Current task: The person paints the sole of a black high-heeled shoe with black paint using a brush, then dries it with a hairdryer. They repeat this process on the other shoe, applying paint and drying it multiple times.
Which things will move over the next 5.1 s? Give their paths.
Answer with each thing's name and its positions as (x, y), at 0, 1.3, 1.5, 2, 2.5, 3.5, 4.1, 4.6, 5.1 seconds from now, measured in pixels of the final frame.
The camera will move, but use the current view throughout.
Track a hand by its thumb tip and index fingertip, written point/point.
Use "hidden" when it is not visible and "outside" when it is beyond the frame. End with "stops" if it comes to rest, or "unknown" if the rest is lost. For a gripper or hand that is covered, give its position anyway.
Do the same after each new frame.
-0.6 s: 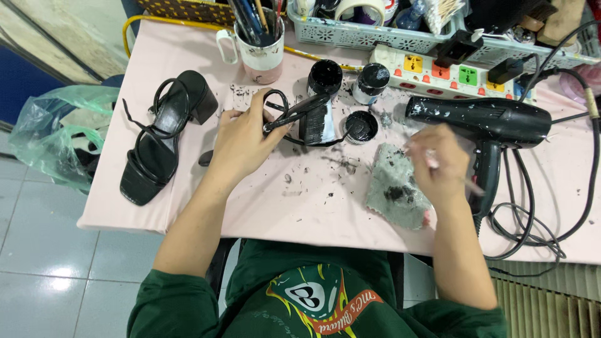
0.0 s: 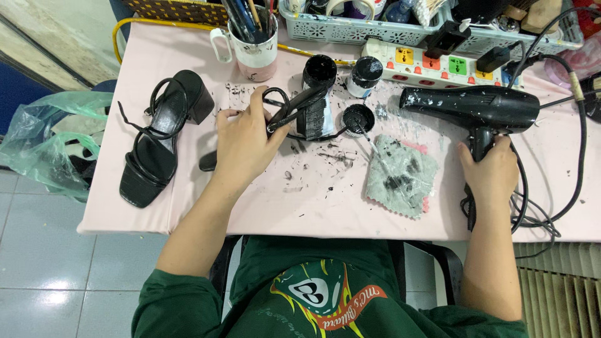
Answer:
black hair dryer: (479, 109) (432, 100) (442, 100) (452, 109) (460, 108) (467, 114) (485, 86) (469, 94) (469, 94)
thin clear-handled paintbrush: (375, 149) (375, 149) (375, 149) (375, 149) (375, 149) (375, 149) (375, 149) (382, 148) (444, 115)
right hand: (464, 147)/(494, 144) (441, 145)/(456, 136) (436, 139)/(452, 139) (433, 143)/(453, 129) (441, 143)/(462, 129) (446, 141)/(466, 126) (468, 131)/(503, 118) (388, 162)/(399, 155) (431, 117)/(433, 106)

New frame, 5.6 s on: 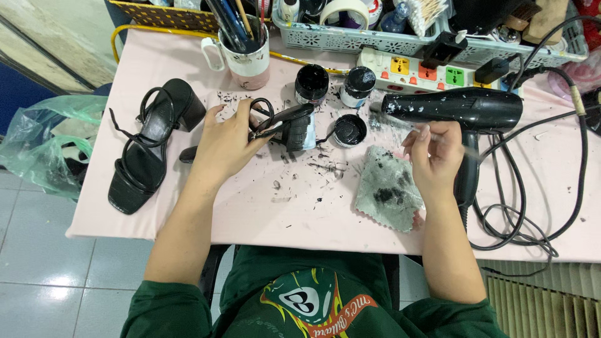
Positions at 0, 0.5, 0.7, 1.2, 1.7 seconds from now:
thin clear-handled paintbrush: (413, 132) (388, 143) (386, 145) (341, 176) (343, 188)
right hand: (419, 129)/(420, 131) (379, 145)/(379, 146) (378, 145)/(377, 144) (345, 170)/(346, 169) (335, 172)/(337, 173)

